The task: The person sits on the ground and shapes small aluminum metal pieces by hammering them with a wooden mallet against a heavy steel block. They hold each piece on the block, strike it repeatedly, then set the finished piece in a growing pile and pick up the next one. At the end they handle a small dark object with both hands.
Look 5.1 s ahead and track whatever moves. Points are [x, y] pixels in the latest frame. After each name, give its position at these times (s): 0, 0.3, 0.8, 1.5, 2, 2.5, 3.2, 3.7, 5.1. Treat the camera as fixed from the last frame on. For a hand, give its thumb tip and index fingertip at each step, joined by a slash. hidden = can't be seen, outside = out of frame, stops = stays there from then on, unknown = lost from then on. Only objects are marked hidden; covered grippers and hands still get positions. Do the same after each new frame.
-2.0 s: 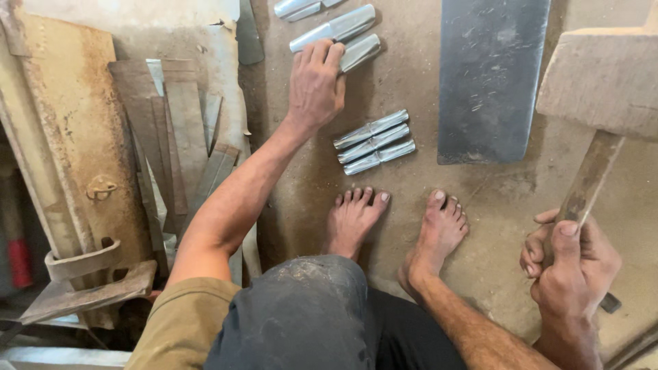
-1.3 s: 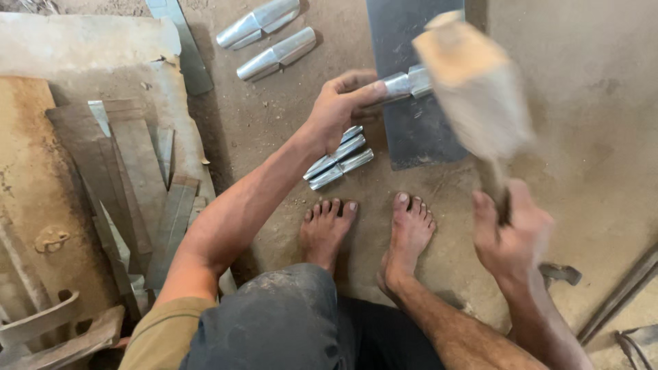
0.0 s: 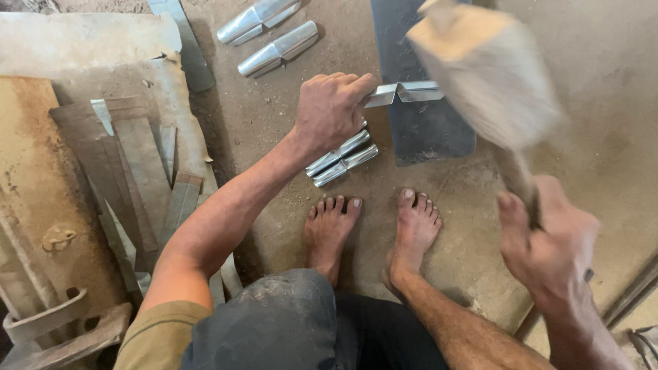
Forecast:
wooden mallet: [488, 87] [529, 104] [481, 98] [460, 93] [486, 90] [492, 75] [531, 106] [536, 79] [548, 96]
folded aluminum piece: [397, 92] [396, 93] [408, 85] [384, 89] [397, 94] [388, 100] [382, 105] [394, 101] [391, 91]
left hand: [363, 96]/[364, 92] [361, 94]/[362, 93] [374, 83]/[371, 86] [351, 89]/[349, 95] [379, 98]/[368, 121] [371, 103]/[358, 125] [364, 107]/[350, 128] [380, 102]/[365, 124] [369, 92]/[352, 99]
right hand: [501, 189]/[511, 194] [507, 196]/[516, 197] [498, 196]/[509, 202] [492, 187]/[501, 196] [492, 189]/[507, 194] [502, 189]/[508, 196] [495, 191]/[503, 192] [516, 199]/[526, 217] [512, 194]/[521, 192]

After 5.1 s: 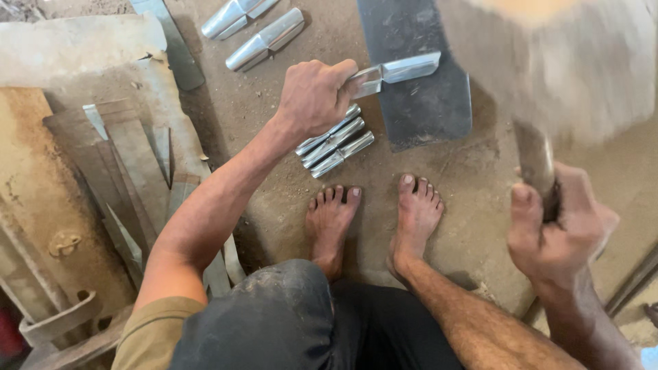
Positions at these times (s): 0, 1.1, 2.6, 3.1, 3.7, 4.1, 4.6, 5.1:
wooden mallet: [545, 67] [546, 40] [507, 65] [439, 56] [532, 37] [470, 93] [474, 89] [455, 43]
folded aluminum piece: [381, 75] [393, 89] [371, 78] [388, 78] [386, 87] [383, 92] [387, 89] [390, 85]
left hand: [360, 77]/[344, 86] [377, 94]/[381, 73] [349, 90]/[351, 79] [374, 91]/[367, 89] [370, 99]/[365, 96] [369, 106]/[363, 101] [372, 103]/[366, 99] [370, 99]/[371, 77]
right hand: [510, 173]/[520, 170] [539, 180]/[527, 184] [490, 167]/[502, 175] [487, 175]/[503, 183] [512, 169]/[518, 180] [492, 177]/[502, 185] [489, 175]/[502, 189] [502, 181]/[508, 182]

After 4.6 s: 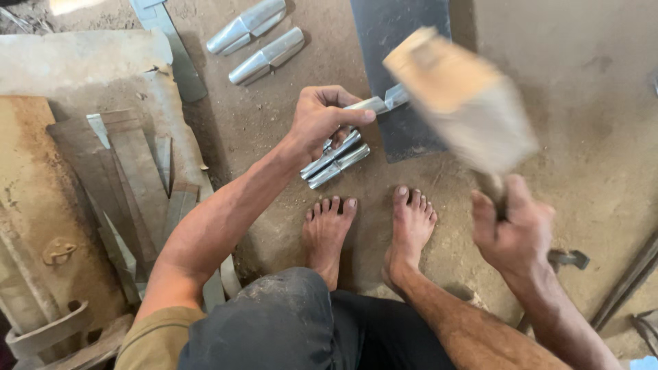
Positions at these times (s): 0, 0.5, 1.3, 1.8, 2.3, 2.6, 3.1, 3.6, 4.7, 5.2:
wooden mallet: [463, 105] [445, 63] [516, 62] [558, 65] [527, 73] [529, 61] [483, 100] [507, 93] [509, 92] [498, 83]
folded aluminum piece: [383, 103] [387, 99] [311, 142] stops
folded aluminum piece: [266, 57] [266, 57] [267, 54] [405, 73] [389, 89] [387, 93] [387, 93] [374, 92] [385, 100] [383, 97]
left hand: [368, 117]/[362, 113] [366, 113]/[367, 92] [282, 72]/[273, 38] [402, 92]/[398, 40] [381, 112]/[368, 99] [380, 99]/[369, 100] [354, 96]/[358, 94] [345, 96]/[346, 97] [374, 100]/[362, 124] [375, 97]/[360, 120]
right hand: [479, 186]/[491, 199] [491, 190]/[497, 192] [509, 188]/[494, 191] [523, 203]/[520, 194] [508, 191]/[506, 188] [523, 203]/[514, 196] [483, 182]/[493, 185] [491, 179]/[499, 177] [485, 187]/[495, 199] [487, 188]/[492, 192]

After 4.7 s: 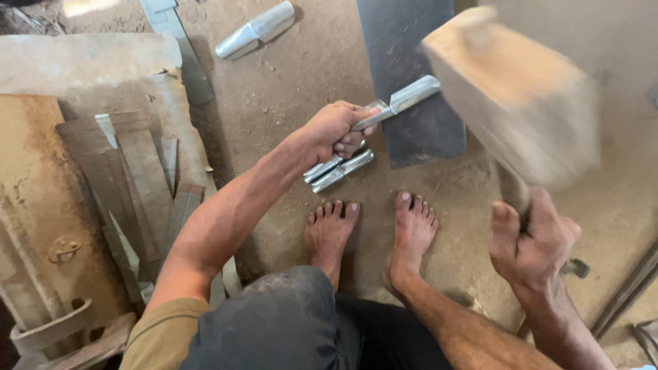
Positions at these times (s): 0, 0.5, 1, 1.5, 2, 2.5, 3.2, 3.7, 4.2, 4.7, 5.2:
wooden mallet: [514, 103] [503, 93] [503, 111] [504, 74] [467, 78] [499, 89] [570, 71] [551, 82] [459, 78] [426, 87] [548, 131]
folded aluminum piece: [391, 107] [389, 104] [385, 111] [381, 103] [382, 102] [383, 105] [397, 112] [379, 104] [384, 98] [384, 93] [390, 93]
left hand: [380, 107]/[367, 130] [381, 104]/[366, 126] [373, 109]/[355, 115] [368, 101]/[350, 108] [378, 101]/[365, 125] [370, 105]/[355, 111] [377, 114]/[372, 99] [359, 122]/[361, 106] [355, 108]/[365, 94] [358, 104]/[371, 88] [373, 110]/[368, 102]
right hand: [488, 195]/[498, 207] [491, 196]/[495, 200] [495, 209]/[509, 210] [488, 188]/[494, 194] [488, 185]/[496, 191] [497, 203]/[503, 197] [528, 203]/[517, 207] [531, 206]/[524, 211] [485, 183]/[497, 189] [475, 189]/[489, 193] [491, 188]/[500, 200]

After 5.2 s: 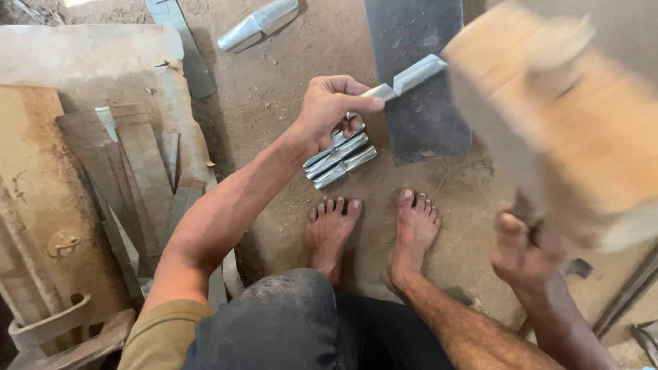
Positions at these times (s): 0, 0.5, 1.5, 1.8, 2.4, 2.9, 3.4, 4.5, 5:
wooden mallet: [555, 128] [553, 69] [485, 77] [459, 68] [533, 76] [544, 85] [447, 69] [507, 108] [500, 78]
folded aluminum piece: [394, 88] [384, 105] [394, 100] [392, 92] [310, 123] [300, 126] [300, 126] [300, 126] hidden
folded aluminum piece: [258, 24] [258, 24] [258, 24] [258, 24] [258, 24] [277, 16] [386, 78] [396, 97] [386, 94]
left hand: [377, 105]/[372, 98] [370, 117]/[364, 112] [372, 112]/[376, 95] [368, 105]/[373, 88] [309, 134]/[296, 120] [291, 26]/outside [386, 72]/[378, 56] [369, 99]/[374, 90] [360, 96]/[362, 86]
right hand: [496, 186]/[504, 199] [501, 180]/[504, 190] [498, 200]/[508, 204] [492, 183]/[497, 191] [512, 198]/[498, 205] [519, 199]/[504, 204] [472, 175]/[483, 188] [498, 189]/[503, 208] [499, 186]/[507, 194]

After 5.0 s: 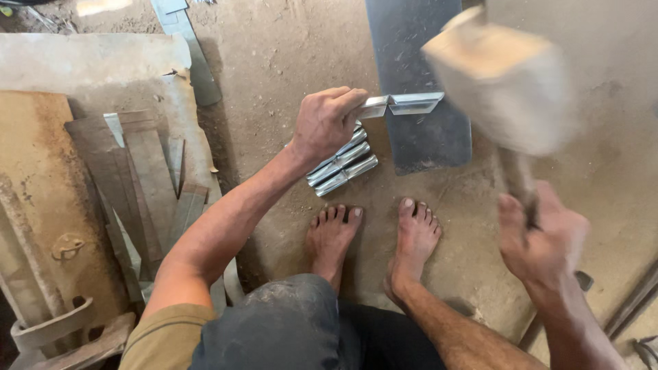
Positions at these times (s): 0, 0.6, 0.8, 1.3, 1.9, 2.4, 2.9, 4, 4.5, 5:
wooden mallet: [501, 90] [505, 98] [484, 87] [531, 157] [451, 102] [451, 118] [421, 80] [457, 90] [566, 87] [553, 106]
folded aluminum piece: [389, 105] [392, 100] [383, 103] [398, 98] [387, 116] [385, 117] [391, 112] [387, 105] [405, 120] [403, 112]
left hand: [362, 106]/[365, 97] [365, 100]/[368, 93] [355, 105]/[358, 99] [381, 105]/[373, 129] [372, 118]/[362, 140] [371, 117]/[361, 139] [370, 105]/[354, 114] [365, 103]/[351, 110] [370, 119]/[399, 83] [367, 125]/[383, 107]
right hand: [499, 196]/[507, 204] [503, 194]/[508, 201] [492, 193]/[496, 194] [488, 210]/[494, 223] [483, 202]/[496, 207] [476, 200]/[488, 200] [489, 197]/[497, 203] [491, 194]/[501, 209] [532, 212]/[519, 222] [527, 208]/[531, 218]

